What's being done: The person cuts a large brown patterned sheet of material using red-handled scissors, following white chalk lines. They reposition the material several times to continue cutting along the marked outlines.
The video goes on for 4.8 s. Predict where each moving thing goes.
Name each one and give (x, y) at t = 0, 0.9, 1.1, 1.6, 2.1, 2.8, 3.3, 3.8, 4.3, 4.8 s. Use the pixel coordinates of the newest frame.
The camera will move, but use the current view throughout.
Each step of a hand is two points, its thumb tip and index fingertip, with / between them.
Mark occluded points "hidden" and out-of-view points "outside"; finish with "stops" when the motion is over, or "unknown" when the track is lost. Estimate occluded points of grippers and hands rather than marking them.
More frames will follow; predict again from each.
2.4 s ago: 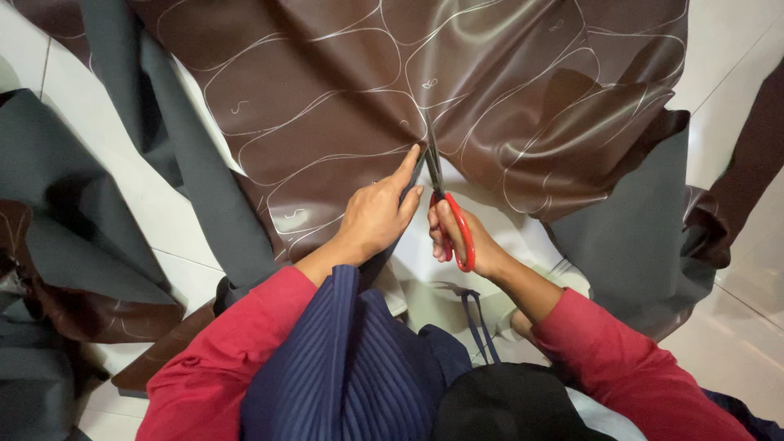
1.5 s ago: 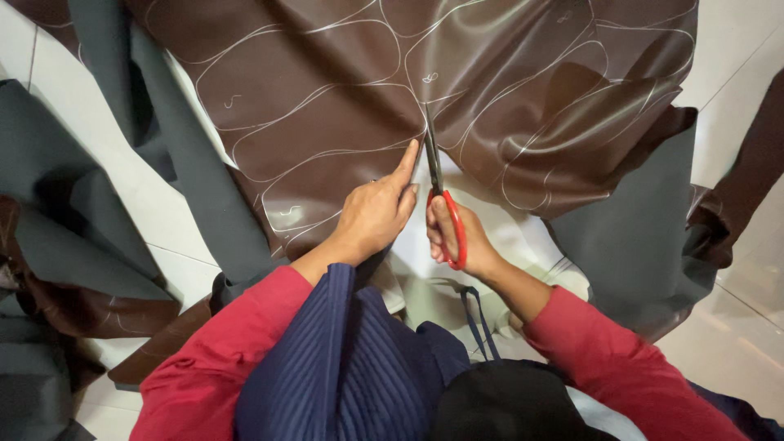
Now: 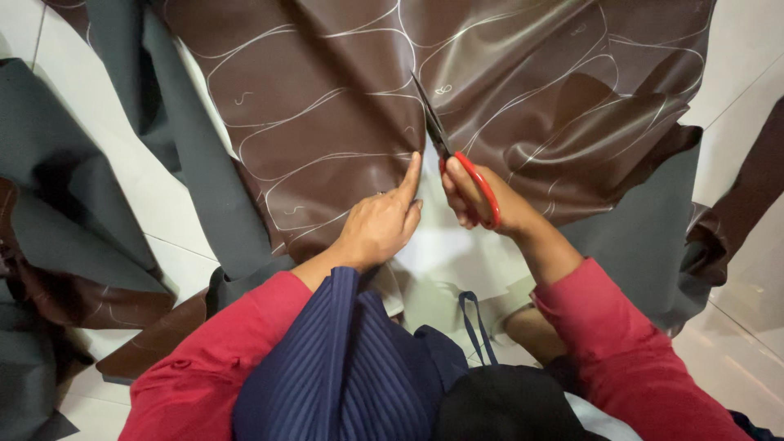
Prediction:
red-handled scissors: (451, 154) (440, 132) (436, 111) (443, 111) (456, 106) (438, 105) (418, 94) (403, 94) (393, 106) (392, 106)
large brown sheet with chalk outlines: (423, 96) (420, 92) (414, 88) (412, 88) (407, 89) (400, 87) (396, 86) (396, 78) stops
left hand: (418, 207)/(412, 151) (412, 214)/(411, 158) (413, 213)/(409, 158) (410, 212)/(407, 157) (408, 214)/(404, 158) (402, 223)/(400, 168) (394, 230)/(393, 173) (372, 229)/(368, 175) (359, 236)/(353, 181) (357, 238)/(351, 185)
right hand: (452, 158)/(453, 192) (444, 130)/(435, 169) (444, 112)/(428, 151) (450, 110)/(445, 152) (454, 110)/(468, 146) (442, 106)/(448, 149) (423, 89)/(407, 131) (406, 89)/(382, 122) (392, 97)/(372, 79) (386, 98)/(357, 125)

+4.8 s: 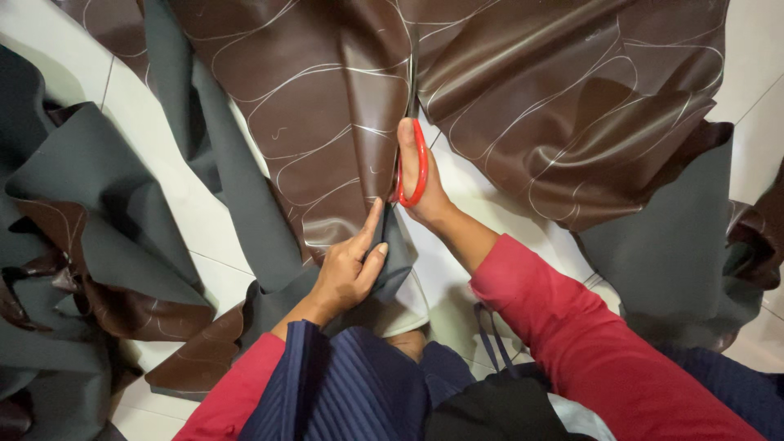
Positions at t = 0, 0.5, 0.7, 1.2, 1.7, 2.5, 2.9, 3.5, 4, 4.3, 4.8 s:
red-handled scissors: (412, 123) (432, 102) (430, 85) (436, 89) (427, 64) (418, 33) (422, 32) (437, 25) (439, 21) outside outside
large brown sheet with chalk outlines: (410, 98) (405, 93) (401, 90) (400, 87) (400, 79) (391, 72) (394, 71) (394, 69) stops
left hand: (383, 251)/(375, 199) (393, 250)/(389, 199) (396, 248)/(393, 196) (396, 250)/(393, 198) (399, 254)/(399, 201) (398, 254)/(398, 204) (397, 257)/(398, 205) (397, 257)/(396, 207) (400, 259)/(401, 210) (404, 263)/(408, 212) (403, 270)/(409, 219)
right hand: (405, 116)/(379, 143) (436, 102)/(431, 143) (436, 84)/(430, 130) (436, 86)/(440, 131) (426, 62)/(426, 109) (417, 23)/(408, 78) (423, 25)/(420, 78) (435, 21)/(447, 73) (429, 21)/(455, 70) outside/(433, 47) outside/(407, 40)

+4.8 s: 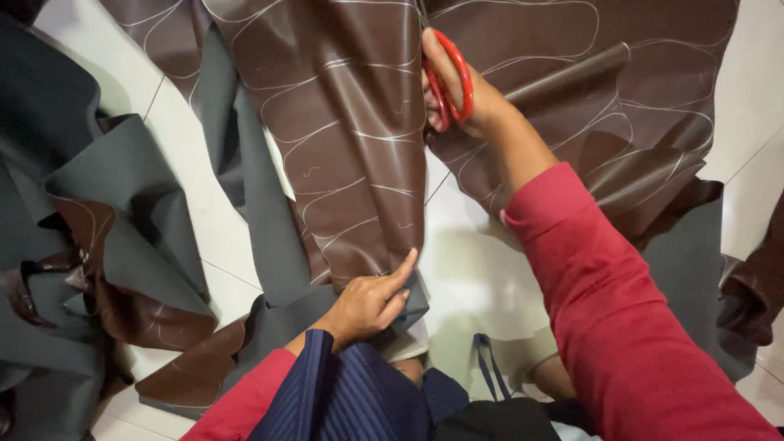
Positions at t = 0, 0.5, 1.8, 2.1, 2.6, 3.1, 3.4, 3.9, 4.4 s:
red-handled scissors: (436, 47) (416, 53) (444, 45) (443, 45) (449, 28) (451, 33) (456, 144) (557, 244) (718, 217)
large brown sheet with chalk outlines: (409, 103) (387, 101) (413, 103) (412, 103) (414, 103) (414, 105) (417, 101) (415, 79) (374, 56)
left hand: (404, 297)/(414, 248) (400, 299)/(408, 249) (398, 299)/(408, 250) (399, 299)/(410, 250) (401, 303)/(417, 254) (401, 304)/(414, 255) (394, 344)/(378, 284) (347, 310)/(356, 286) (383, 268)/(387, 245)
right hand: (430, 27)/(426, 84) (425, 33)/(394, 69) (438, 33)/(443, 86) (440, 31)/(445, 88) outside/(442, 63) (432, 4)/(446, 63) (437, 147)/(452, 150) (565, 254)/(564, 214) (714, 251)/(719, 239)

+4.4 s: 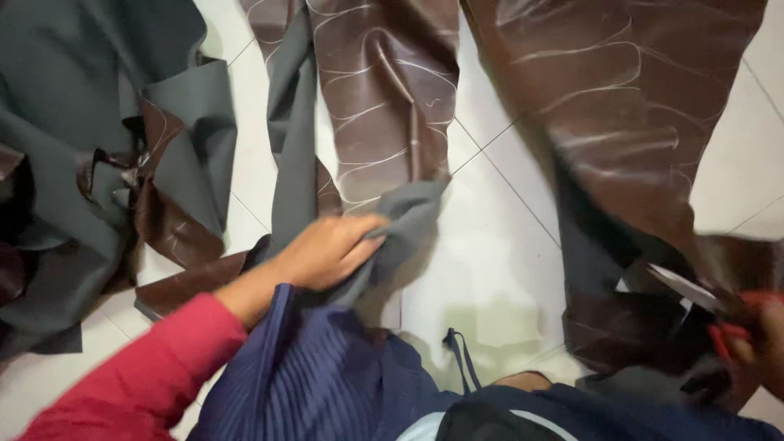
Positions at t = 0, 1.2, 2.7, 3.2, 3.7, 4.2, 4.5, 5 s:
red-handled scissors: (713, 306) (650, 294) (537, 263) (476, 324) (509, 236) (439, 296) (387, 293) (389, 255)
large brown sheet with chalk outlines: (423, 80) (433, 105) (426, 108) (426, 132) (412, 151) (405, 154) (403, 157) (402, 160)
left hand: (378, 244)/(388, 227) (179, 240)/(149, 225) (352, 200)/(335, 158) (367, 203)/(368, 165) (387, 251)/(399, 207) (372, 255)/(379, 215) (359, 251)/(339, 254) (347, 248)/(322, 253)
right hand: (704, 339)/(712, 329) (642, 307)/(658, 287) (515, 264)/(555, 266) (455, 317)/(479, 332) (491, 232)/(539, 215) (422, 306)/(449, 304) (372, 295)/(368, 306) (381, 253)/(367, 269)

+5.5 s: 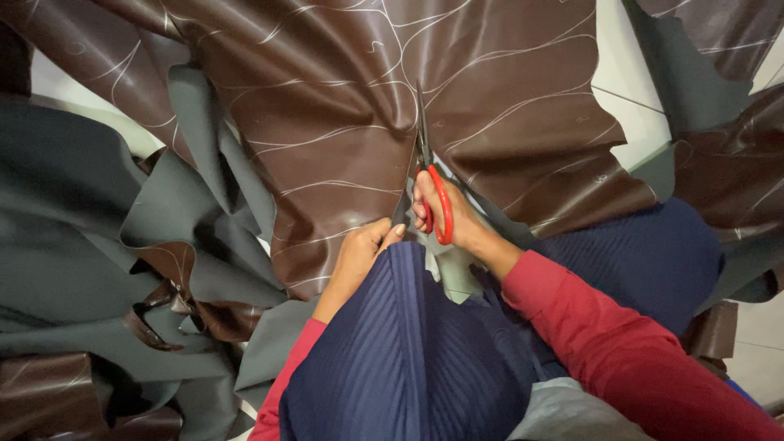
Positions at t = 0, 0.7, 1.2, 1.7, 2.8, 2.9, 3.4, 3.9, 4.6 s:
red-handled scissors: (429, 168) (426, 170) (426, 168) (450, 161) (461, 154) (464, 153) (446, 123) (427, 110) (416, 119)
large brown sheet with chalk outlines: (392, 98) (391, 101) (391, 103) (389, 94) (389, 72) (390, 71) (386, 78) (382, 76) (376, 75)
left hand: (402, 227)/(389, 241) (402, 230)/(401, 233) (396, 230)/(376, 245) (377, 224)/(357, 241) (431, 126)/(407, 101) (421, 119)/(408, 86) (413, 127)/(403, 78) (407, 132)/(397, 83) (393, 128)/(386, 93)
right hand: (425, 176)/(417, 199) (417, 179)/(415, 199) (419, 175)/(415, 200) (446, 165)/(449, 195) (454, 158)/(467, 188) (457, 159)/(469, 186) (441, 131)/(452, 161) (432, 111)/(418, 153) (415, 124)/(402, 159)

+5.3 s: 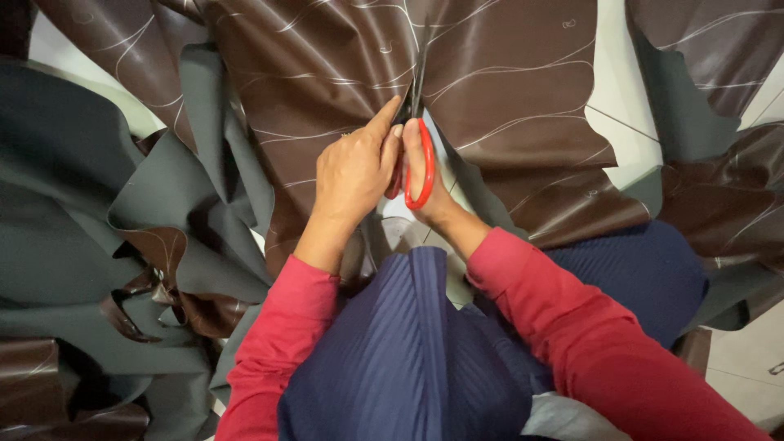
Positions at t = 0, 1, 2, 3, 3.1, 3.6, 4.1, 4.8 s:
red-handled scissors: (415, 123) (423, 119) (452, 80) (434, 59) (430, 57) (428, 32) (447, 20) outside
large brown sheet with chalk outlines: (386, 80) (387, 76) (399, 69) (395, 65) (393, 63) (391, 64) (388, 61) (378, 59)
left hand: (398, 132)/(395, 97) (389, 130)/(386, 97) (432, 138)/(418, 101) (422, 145)/(411, 105) (418, 146)/(409, 105) (412, 150)/(403, 106) (408, 150)/(397, 108) (401, 153)/(389, 110)
right hand: (415, 122)/(388, 161) (421, 123)/(411, 160) (450, 82)/(454, 125) (431, 54)/(429, 101) (429, 50)/(425, 98) (428, 26)/(425, 79) (445, 23)/(457, 74) outside/(449, 49)

